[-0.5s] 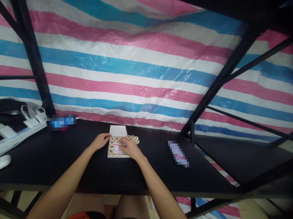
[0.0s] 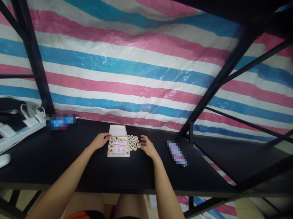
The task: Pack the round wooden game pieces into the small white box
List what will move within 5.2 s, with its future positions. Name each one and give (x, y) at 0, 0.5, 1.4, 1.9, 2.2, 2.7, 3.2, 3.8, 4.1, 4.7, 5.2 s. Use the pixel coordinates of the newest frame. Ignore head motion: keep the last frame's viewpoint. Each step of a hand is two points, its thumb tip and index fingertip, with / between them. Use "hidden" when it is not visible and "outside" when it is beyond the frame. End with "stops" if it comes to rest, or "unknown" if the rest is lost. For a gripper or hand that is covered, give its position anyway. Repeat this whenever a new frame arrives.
round wooden piece, black character: hidden hidden hidden hidden hidden (118, 146) (141, 138) stops
round wooden piece, black character: hidden hidden hidden hidden hidden hidden hidden hidden hidden (125, 142) (142, 142)
right hand: (142, 147)/(140, 137) (133, 142)/(130, 140) (136, 145)/(135, 144) (142, 152)/(139, 148) (126, 149)/(124, 147) (120, 146)/(120, 143) (142, 138)/(140, 137) (143, 139)/(138, 135) (130, 141)/(125, 138) (126, 144)/(122, 141) (143, 144)/(141, 141)

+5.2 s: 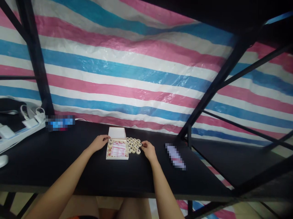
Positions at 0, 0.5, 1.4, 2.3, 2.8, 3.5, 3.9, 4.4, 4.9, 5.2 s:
round wooden piece, black character: hidden hidden (110, 144) (140, 148) (140, 148) (140, 148) (140, 148) (140, 148) hidden hidden
round wooden piece, black character: hidden hidden hidden hidden (110, 141) (143, 154) stops
right hand: (142, 147)/(140, 144) (145, 148)/(139, 140) (109, 147)/(111, 144) (142, 145)/(143, 142) (111, 144)/(109, 141) (144, 156)/(144, 156) (141, 153)/(143, 153) (144, 154)/(142, 151) (120, 148)/(121, 143) (120, 144)/(119, 143)

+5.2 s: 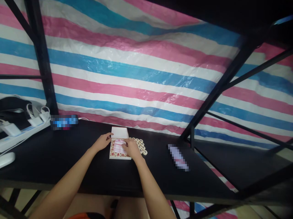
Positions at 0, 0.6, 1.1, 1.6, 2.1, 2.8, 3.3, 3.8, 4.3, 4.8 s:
folded white sheet with red grid: (120, 146) (121, 142) (121, 139) (121, 140) (122, 140) (122, 141) (122, 142) (119, 148) (124, 149) (122, 140)
left hand: (111, 138)/(114, 135) (119, 140)/(118, 143) (118, 136)/(119, 137) (118, 140)/(119, 134) (119, 140)/(120, 136) (119, 142)/(119, 141) (118, 140)/(119, 140) (121, 147)/(123, 142) (122, 147)/(125, 144) (120, 136)/(121, 137)
right hand: (123, 144)/(122, 142) (125, 141)/(126, 135) (127, 140)/(125, 141) (130, 143)/(123, 140) (124, 141)/(126, 134) (130, 138)/(128, 137) (129, 138)/(129, 135) (124, 140)/(122, 138) (126, 141)/(126, 136) (125, 140)/(123, 142)

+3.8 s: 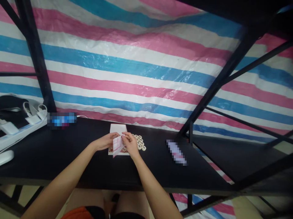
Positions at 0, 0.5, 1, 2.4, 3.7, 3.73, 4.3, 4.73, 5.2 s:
folded white sheet with red grid: (118, 144) (123, 145) (121, 136) (132, 130) stops
round wooden piece, red character: hidden hidden hidden (126, 139) (125, 135) (124, 134) (113, 135) (107, 138) (108, 138)
left hand: (120, 144)/(122, 139) (121, 143)/(124, 141) (118, 133)/(120, 134) (111, 135)/(113, 135) (113, 134)/(116, 131) (113, 134)/(116, 130) (113, 135)/(113, 136) (108, 137)/(108, 135) (110, 137)/(108, 139)
right hand: (122, 137)/(121, 134) (125, 137)/(125, 133) (124, 136)/(122, 138) (127, 140)/(125, 142) (126, 136)/(124, 136) (125, 136)/(123, 135) (120, 135)/(120, 134) (130, 140)/(126, 139) (126, 143)/(125, 142)

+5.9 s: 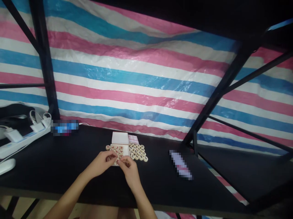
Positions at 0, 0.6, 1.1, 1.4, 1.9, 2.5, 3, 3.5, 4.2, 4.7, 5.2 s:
round wooden piece, red character: (118, 158) (115, 170) (114, 169) (114, 170) (111, 166) (107, 152) stops
round wooden piece, red character: hidden hidden hidden hidden hidden hidden hidden (125, 156) (116, 167) (116, 169) (118, 169)
left hand: (117, 159)/(119, 160) (116, 173)/(115, 172) (115, 171)/(114, 177) (113, 172)/(116, 169) (110, 166)/(111, 162) (104, 155)/(105, 152) (104, 157)/(107, 158) (110, 161)/(112, 156) (114, 164)/(115, 167) (116, 171)/(117, 173) (115, 170)/(117, 170)
right hand: (118, 160)/(120, 162) (116, 171)/(113, 170) (117, 176)/(114, 175) (117, 173)/(115, 171) (118, 174)/(116, 168) (127, 166)/(124, 163) (127, 152)/(126, 151) (127, 156)/(129, 158) (119, 168)/(115, 162) (117, 173)/(115, 170) (119, 172)/(117, 170)

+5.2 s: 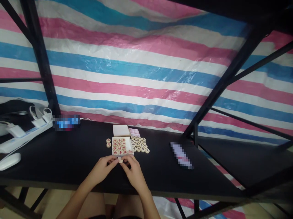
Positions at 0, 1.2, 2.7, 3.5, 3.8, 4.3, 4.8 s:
round wooden piece, red character: (120, 160) (119, 164) (109, 151) stops
left hand: (118, 161)/(120, 161) (117, 168)/(119, 167) (110, 138)/(110, 138) (110, 152)/(113, 141) (111, 151)/(113, 141) (115, 137)/(115, 135) (122, 137)/(120, 139)
right hand: (122, 163)/(120, 162) (123, 167)/(118, 165) (127, 160)/(125, 153) stops

